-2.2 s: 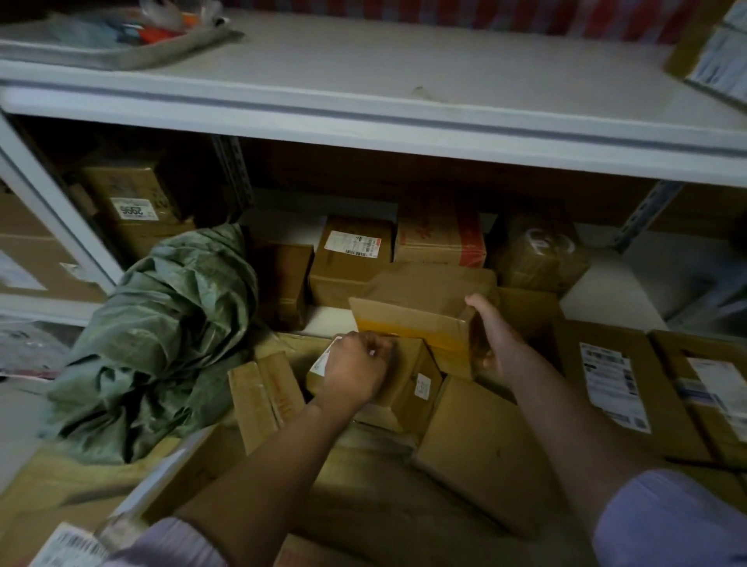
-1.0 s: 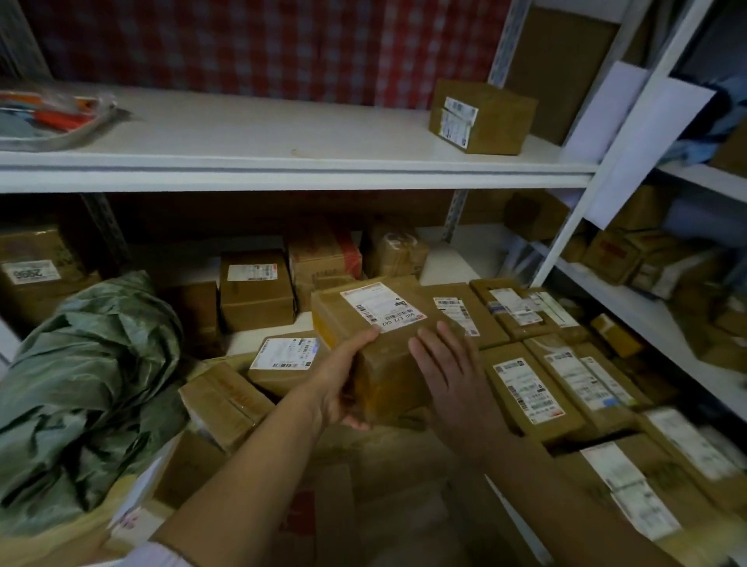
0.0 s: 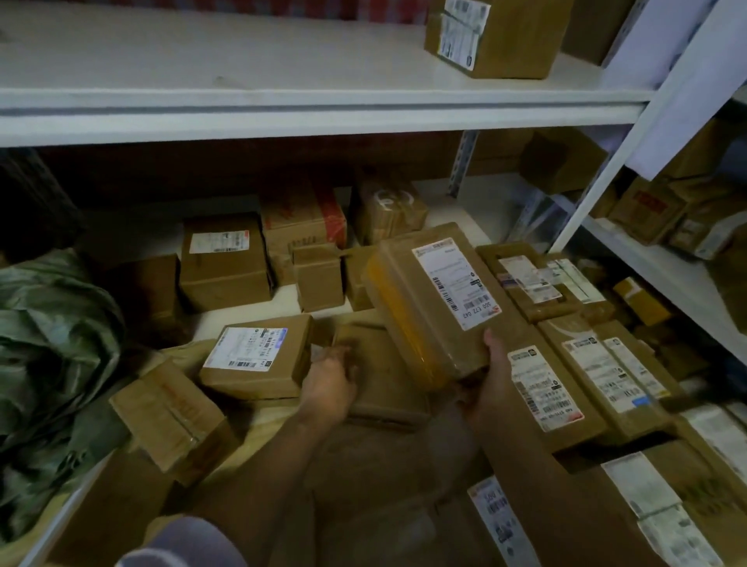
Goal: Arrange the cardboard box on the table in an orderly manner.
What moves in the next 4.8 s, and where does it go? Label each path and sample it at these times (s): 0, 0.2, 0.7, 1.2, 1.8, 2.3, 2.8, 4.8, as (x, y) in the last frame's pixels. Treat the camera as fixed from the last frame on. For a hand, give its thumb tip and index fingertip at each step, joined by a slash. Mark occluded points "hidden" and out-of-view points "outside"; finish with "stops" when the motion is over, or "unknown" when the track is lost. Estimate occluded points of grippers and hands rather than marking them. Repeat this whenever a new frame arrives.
cardboard box with orange tape: (441, 306) (424, 307) (416, 301) (369, 302) (385, 318) stops
plain square cardboard box with white label: (379, 374) (378, 374) (373, 397) (328, 459) (331, 469) (325, 459) (345, 428) (419, 423)
left hand: (352, 365)/(350, 344) (356, 363)/(364, 331) (389, 399)/(379, 340) (342, 452)/(344, 389) (339, 450)/(336, 389) (292, 428)/(274, 439) (240, 384)/(274, 402) (320, 437)/(324, 434)
right hand: (477, 326)/(473, 336) (461, 324)/(452, 335) (457, 320)/(443, 325) (376, 310)/(394, 334) (389, 336)/(394, 353) (375, 401)/(385, 423) (435, 358)/(413, 380) (350, 475)/(348, 471)

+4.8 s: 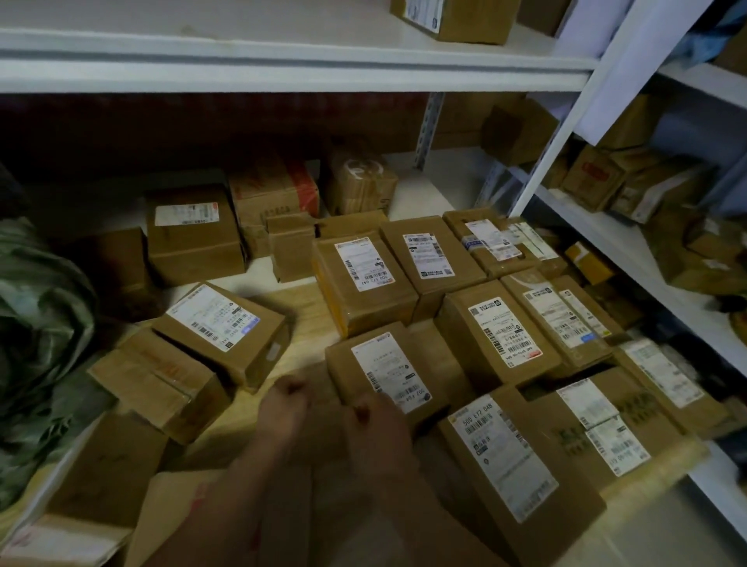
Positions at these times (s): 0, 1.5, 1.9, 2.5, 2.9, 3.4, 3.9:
cardboard box with blue-cornered label: (224, 331) (219, 324) (280, 291) (283, 295) (285, 301) stops
cardboard box with red airplane logo marked 12-10: (222, 520) (222, 520) (222, 520) (222, 520) (222, 520) (258, 529) (304, 461)
left hand: (310, 386)/(313, 384) (161, 356)/(132, 346) (184, 360)/(140, 347) (170, 365)/(120, 350) (191, 406)/(186, 402) (218, 462)/(212, 477) (215, 426)/(229, 446)
right hand: (343, 413)/(340, 411) (227, 380)/(245, 308) (263, 339)/(303, 286) (246, 349)/(273, 313) (290, 400)/(307, 403) (323, 448)/(321, 487) (392, 403)/(377, 419)

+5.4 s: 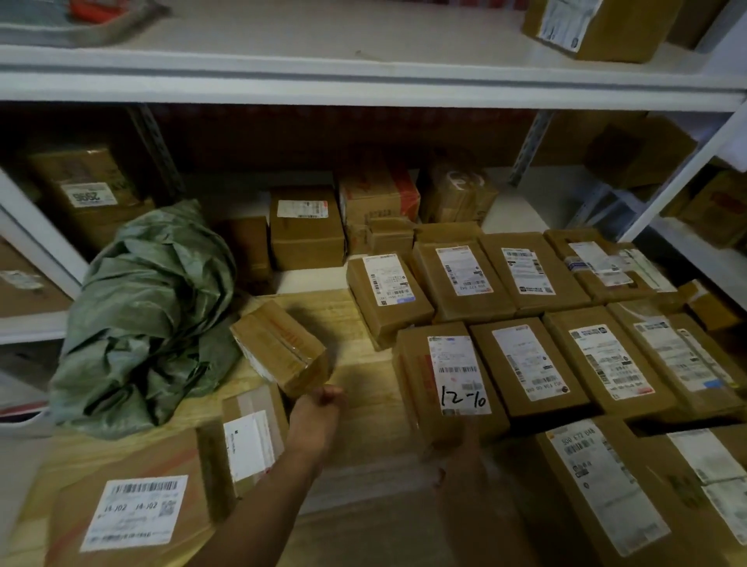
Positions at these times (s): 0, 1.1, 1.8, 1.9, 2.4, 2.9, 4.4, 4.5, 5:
small taped cardboard box marked 7-10: (280, 347) (335, 334) (456, 492) (475, 507) (496, 510) (516, 505) stops
small cardboard box with white tape: (254, 437) (254, 437) (254, 437) (254, 437) (254, 437) (254, 437) (329, 311) stops
left hand: (339, 391)/(349, 391) (253, 353)/(256, 345) (430, 469)/(409, 457) (450, 490)/(424, 473) (456, 529)/(459, 511) (280, 449)/(294, 440) (313, 321)/(307, 313) (315, 320)/(310, 310) (291, 335)/(297, 331)
right hand: (460, 414)/(434, 431) (348, 350)/(356, 341) (511, 543)/(495, 538) (529, 562)/(515, 559) outside (367, 496)/(377, 497) (340, 318)/(340, 329) (343, 318)/(344, 329) (340, 352)/(329, 368)

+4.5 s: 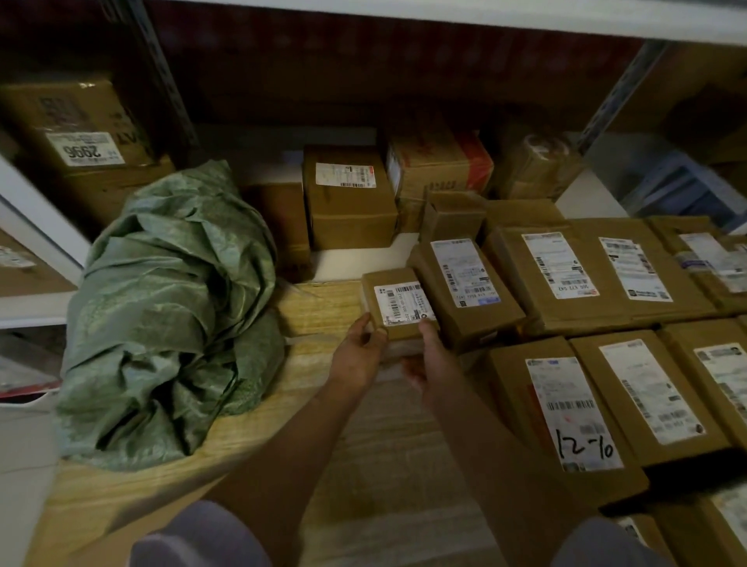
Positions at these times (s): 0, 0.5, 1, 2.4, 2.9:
flat cardboard box with red stripe: (146, 532) (146, 532) (146, 532) (439, 445) (442, 423)
left hand: (382, 327)/(370, 310) (356, 348)/(360, 339) (149, 489)/(159, 474) (428, 508)/(412, 458) (417, 480)/(404, 425)
right hand: (415, 323)/(413, 335) (411, 366)/(401, 389) (290, 500)/(281, 529) (439, 498)/(435, 504) (436, 480)/(444, 497)

